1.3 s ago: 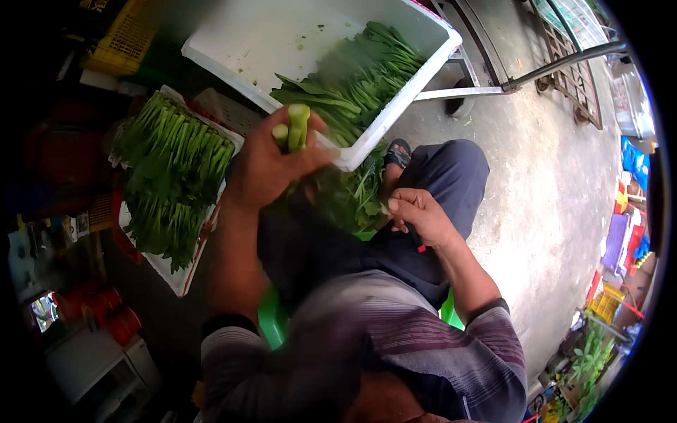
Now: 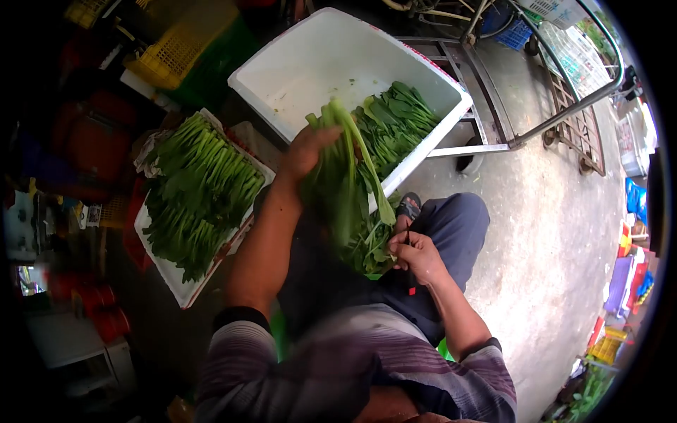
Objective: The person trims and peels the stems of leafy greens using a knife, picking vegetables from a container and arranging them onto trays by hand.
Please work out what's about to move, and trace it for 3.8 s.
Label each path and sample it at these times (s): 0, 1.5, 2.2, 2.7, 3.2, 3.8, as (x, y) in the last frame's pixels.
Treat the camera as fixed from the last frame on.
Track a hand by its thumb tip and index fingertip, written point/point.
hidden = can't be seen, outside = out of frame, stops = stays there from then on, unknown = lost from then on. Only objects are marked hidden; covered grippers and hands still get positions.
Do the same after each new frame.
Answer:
bunch of leafy green stalks: (341, 169) (370, 225) (372, 232) (224, 212) (169, 144) (173, 141)
small knife with red-tipped handle: (409, 259) (396, 227) (398, 232) (410, 252) (383, 245) (387, 244)
left hand: (332, 127)/(349, 122) (378, 228)/(376, 213) (375, 227)/(376, 212) (246, 199)/(241, 185) (198, 123)/(181, 118) (208, 136)/(195, 130)
right hand: (393, 245)/(390, 244) (391, 236)/(392, 213) (391, 237)/(383, 213) (399, 211)/(393, 202) (376, 218)/(372, 218) (381, 215)/(375, 215)

